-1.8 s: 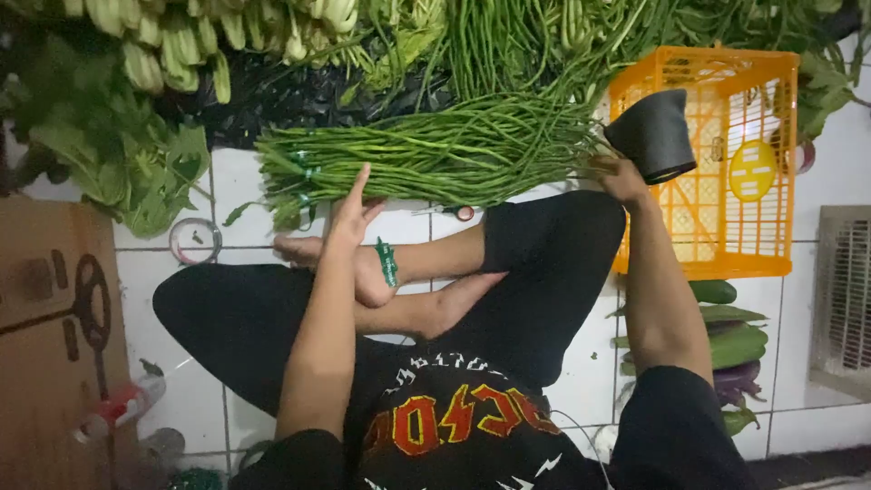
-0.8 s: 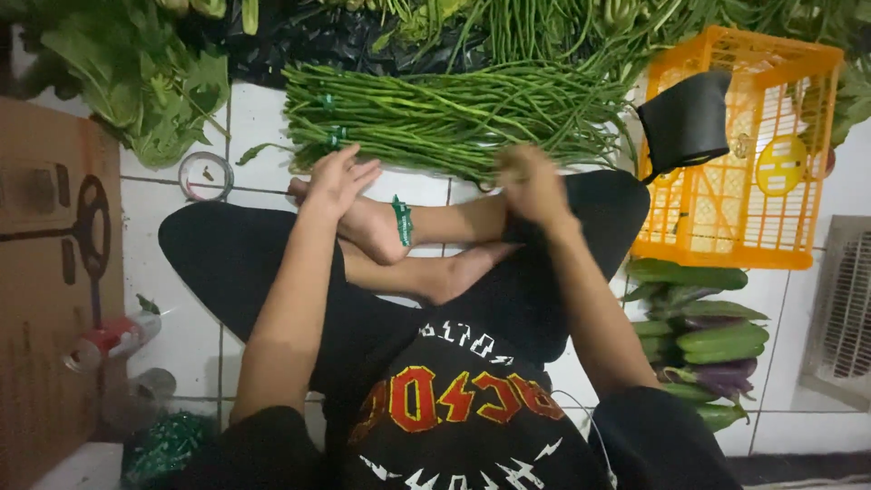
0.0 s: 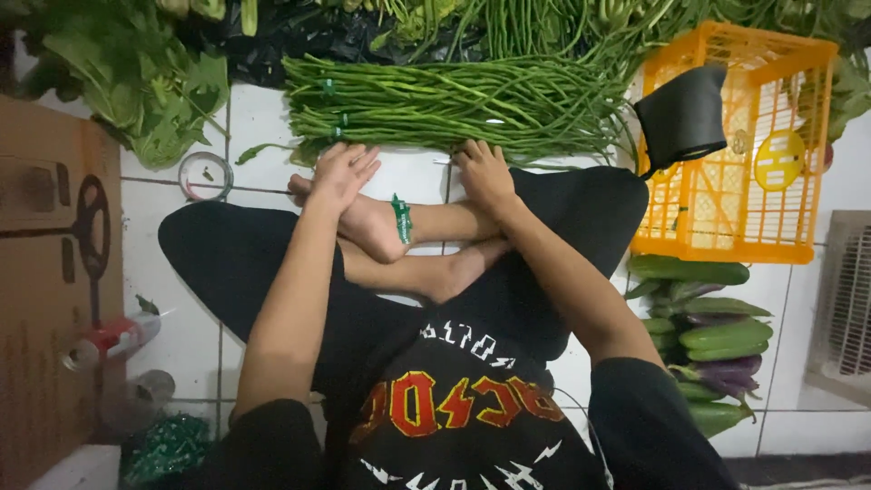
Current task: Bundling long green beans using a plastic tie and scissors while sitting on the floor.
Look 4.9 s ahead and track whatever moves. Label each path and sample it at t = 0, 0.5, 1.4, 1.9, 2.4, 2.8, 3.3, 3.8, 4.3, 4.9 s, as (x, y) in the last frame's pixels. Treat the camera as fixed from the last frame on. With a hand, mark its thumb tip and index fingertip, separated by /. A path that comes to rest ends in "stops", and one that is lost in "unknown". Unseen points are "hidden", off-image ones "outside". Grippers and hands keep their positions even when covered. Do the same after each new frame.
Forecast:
small black-handled scissors: (450, 162) (454, 163) (441, 166) (419, 161) (400, 152) (400, 151) (394, 144) (382, 141) (377, 110) (355, 109)
bundle of long green beans: (449, 137) (449, 137) (449, 137) (435, 139) (430, 124) (436, 124) (444, 123) (446, 127) (451, 132) (443, 136)
green plastic tie: (338, 133) (338, 133) (338, 133) (329, 142) (330, 128) (329, 122) (330, 122) (336, 129) (366, 123) (345, 122)
left hand: (360, 148)/(347, 151) (349, 140)/(336, 137) (365, 174)/(369, 175) (322, 138)/(296, 128) (328, 130)/(317, 119) (320, 122)/(310, 117) (317, 120)/(311, 115) (322, 122)/(318, 120) (327, 125)/(322, 120) (334, 129)/(327, 125)
right hand: (464, 174)/(465, 164) (454, 157)/(454, 152) (450, 173)/(445, 163) (425, 173)/(419, 161) (409, 162)/(409, 152) (412, 161)/(399, 135) (406, 162)/(399, 133) (397, 156)/(381, 124) (379, 124)/(373, 96) (367, 124)/(358, 99)

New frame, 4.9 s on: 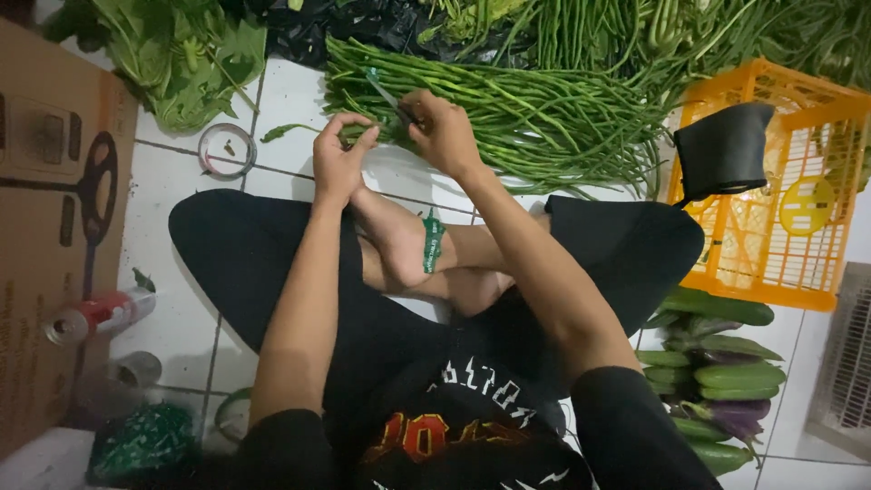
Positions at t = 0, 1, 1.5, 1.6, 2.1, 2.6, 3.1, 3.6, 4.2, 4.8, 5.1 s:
small black-handled scissors: (401, 110) (451, 166) (419, 246) (419, 244) (427, 223) (449, 192) (447, 187) (413, 156) (411, 146) (415, 117) (386, 119)
bundle of long green beans: (490, 150) (479, 149) (477, 171) (477, 171) (477, 171) (477, 171) hidden hidden hidden hidden hidden
green plastic tie: (396, 124) (420, 188) (432, 220) (432, 219) hidden hidden hidden hidden hidden hidden hidden
green plastic tie: hidden hidden hidden hidden hidden (358, 132) (361, 138) (367, 131) (374, 131) (405, 132) (383, 132)
left hand: (374, 128)/(367, 123) (361, 143)/(356, 132) (401, 165)/(397, 151) (408, 174)/(405, 162) (364, 139)/(364, 128) (352, 137)/(354, 131) (355, 144)/(349, 136) (358, 132)/(358, 125) (360, 128)/(363, 123) (361, 130)/(359, 124) (363, 134)/(365, 129)
right hand: (409, 127)/(405, 101) (463, 188)/(457, 160) (435, 257)/(433, 239) (437, 257)/(436, 240) (442, 233)/(433, 212) (457, 210)/(451, 189) (457, 204)/(453, 185) (427, 175)/(432, 145) (424, 164)/(428, 138) (417, 135)/(426, 104) (400, 141)/(392, 103)

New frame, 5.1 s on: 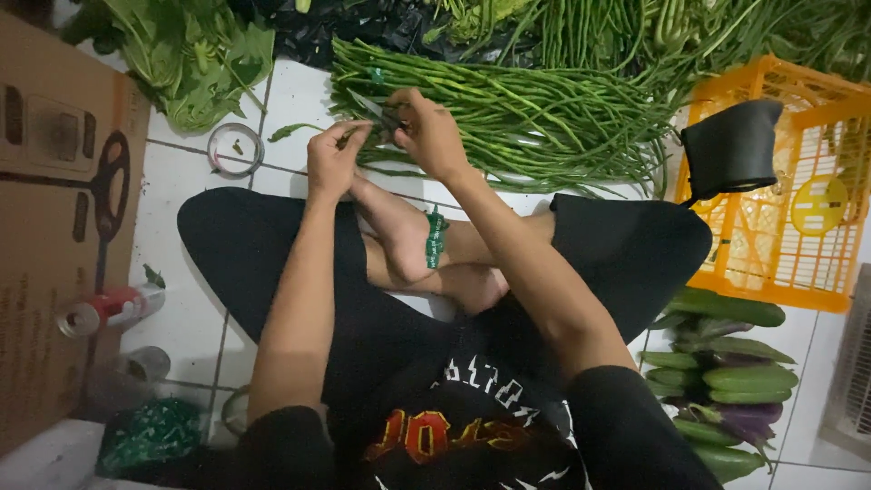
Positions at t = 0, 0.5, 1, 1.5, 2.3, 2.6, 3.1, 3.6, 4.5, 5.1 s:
small black-handled scissors: (388, 117) (422, 83) (458, 159) (432, 225) (468, 195) (441, 162) (438, 146) (438, 145) (438, 147) (431, 144)
bundle of long green beans: (490, 150) (493, 154) (465, 153) (476, 163) hidden hidden hidden hidden hidden hidden
bundle of long green beans: hidden hidden hidden hidden (482, 141) (484, 132) (494, 134) (493, 133) (494, 135) (503, 139)
green plastic tie: (385, 131) (396, 106) (413, 165) (430, 221) hidden hidden hidden hidden hidden hidden
left hand: (366, 132)/(368, 127) (371, 139)/(371, 129) (358, 139)/(355, 135) (353, 133)/(344, 131) (374, 136)/(368, 129) (384, 131)/(372, 114) (371, 118)/(370, 118) (372, 119)/(370, 119) (371, 121)/(369, 121) (373, 124)/(371, 126)
right hand: (402, 139)/(394, 101) (420, 99)/(422, 69) (460, 164)/(453, 141) (452, 240)/(443, 215) (466, 193)/(465, 190) (452, 184)/(463, 151) (450, 170)/(457, 137) (452, 167)/(458, 136) (453, 168)/(459, 132) (445, 159)/(450, 128)

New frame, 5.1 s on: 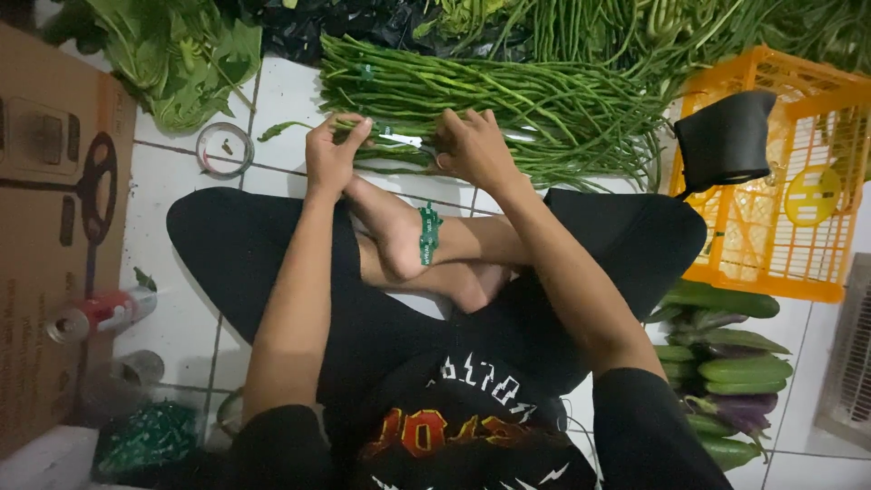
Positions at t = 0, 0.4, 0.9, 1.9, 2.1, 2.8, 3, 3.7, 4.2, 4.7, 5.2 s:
small black-handled scissors: (426, 143) (422, 142) (401, 117) (447, 141) (446, 193) (445, 226) (450, 215) (456, 210) (455, 206) (449, 182) (432, 150)
bundle of long green beans: (498, 137) (500, 138) (490, 140) (471, 149) (475, 150) hidden hidden hidden hidden hidden hidden
green plastic tie: (385, 131) (380, 130) (399, 129) (428, 187) (434, 199) hidden hidden hidden hidden hidden hidden
left hand: (368, 123)/(365, 125) (367, 121)/(368, 125) (371, 129)/(369, 127) (366, 138)/(364, 135) (362, 134)/(361, 132) (370, 137)/(362, 120) (365, 121)/(356, 138) (366, 116)/(362, 122) (372, 103)/(345, 101) (379, 114)/(363, 103) (370, 116)/(363, 102)
right hand: (440, 158)/(445, 127) (438, 162)/(446, 137) (410, 140)/(406, 107) (454, 158)/(447, 134) (450, 201)/(446, 184) (448, 239)/(444, 217) (460, 230)/(454, 210) (460, 223)/(459, 202) (463, 222)/(459, 201) (454, 196)/(465, 174) (441, 172)/(450, 138)

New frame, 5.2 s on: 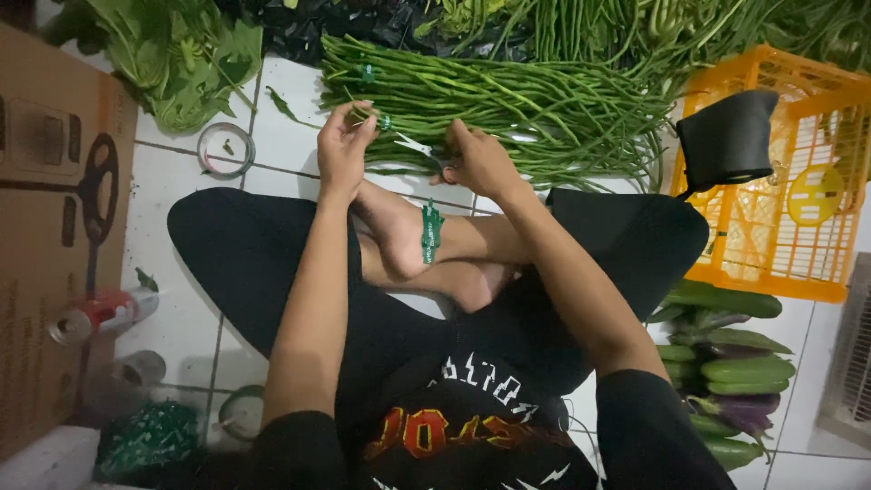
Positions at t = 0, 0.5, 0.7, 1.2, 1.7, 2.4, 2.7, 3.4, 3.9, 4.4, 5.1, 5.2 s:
small black-handled scissors: (433, 152) (433, 148) (432, 147) (429, 145) (435, 113) (409, 110) (425, 88) (424, 243) (424, 235) (444, 219) (447, 205) (449, 203)
bundle of long green beans: (487, 132) (496, 135) (499, 135) (501, 137) (506, 142) (495, 141) (494, 142) (480, 146) (481, 154) hidden hidden hidden
green plastic tie: (385, 122) (387, 125) (389, 129) (390, 129) (394, 127) (400, 124) (405, 106) (429, 220) (428, 213) hidden hidden hidden
left hand: (372, 119)/(365, 105) (370, 120)/(368, 107) (370, 122)/(370, 111) (376, 122)/(375, 113) (380, 122)/(383, 111) (381, 129)/(376, 115) (379, 127)/(375, 117) (365, 133)/(360, 119) (368, 138)/(368, 141) (358, 105)/(338, 103) (357, 111)/(349, 108) (356, 116)/(350, 112)
right hand: (443, 174)/(451, 141) (442, 168)/(447, 133) (445, 171)/(449, 136) (443, 168)/(449, 134) (424, 135)/(440, 100) (423, 131)/(414, 100) (437, 110)/(431, 78) (449, 242)/(438, 217) (445, 248)/(431, 223) (453, 235)/(445, 206) (446, 219)/(446, 198) (448, 217)/(444, 194)

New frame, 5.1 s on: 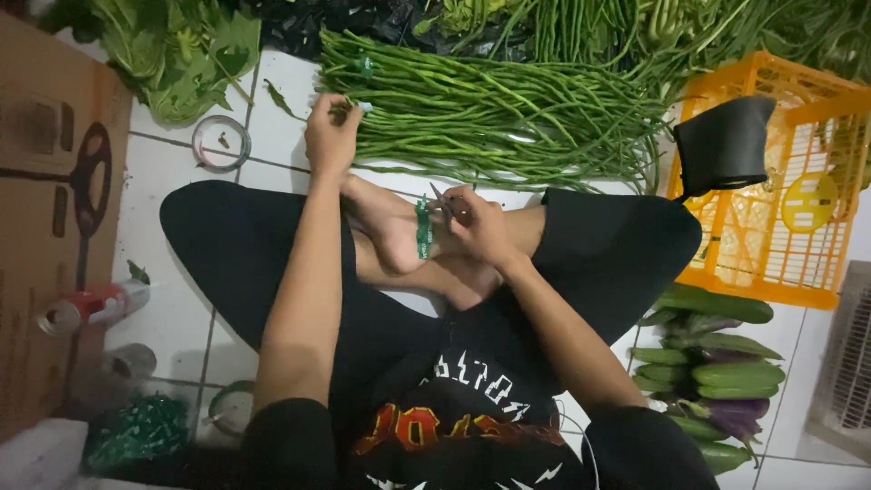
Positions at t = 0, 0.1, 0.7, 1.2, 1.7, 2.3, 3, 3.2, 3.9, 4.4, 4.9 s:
small black-handled scissors: (445, 204) (447, 202) (403, 137) (382, 143) (389, 128) (395, 124) (425, 149) (445, 155) (457, 172) (442, 182) (434, 196)
bundle of long green beans: (479, 127) (480, 127) (479, 135) (477, 137) (478, 138) (478, 138) (484, 138) stops
green plastic tie: (365, 106) (366, 111) (365, 136) (363, 138) (367, 130) (373, 126) (414, 149) (425, 156) (421, 195) (430, 216) (429, 223)
left hand: (356, 107)/(348, 104) (355, 112)/(349, 108) (355, 118)/(351, 114) (358, 117)/(354, 111) (356, 117)/(354, 114) (359, 123)/(352, 116) (343, 115)/(339, 115) (372, 121)/(378, 112) (416, 205)/(408, 169) (427, 230)/(430, 234) (430, 245)/(427, 247)
right hand: (444, 218)/(445, 197) (446, 216)/(442, 192) (409, 152)/(406, 126) (384, 164)/(386, 128) (395, 146)/(395, 110) (404, 137)/(402, 106) (425, 163)/(421, 129) (424, 161)/(437, 134) (440, 185)/(448, 154) (444, 190)/(440, 168) (444, 207)/(430, 185)

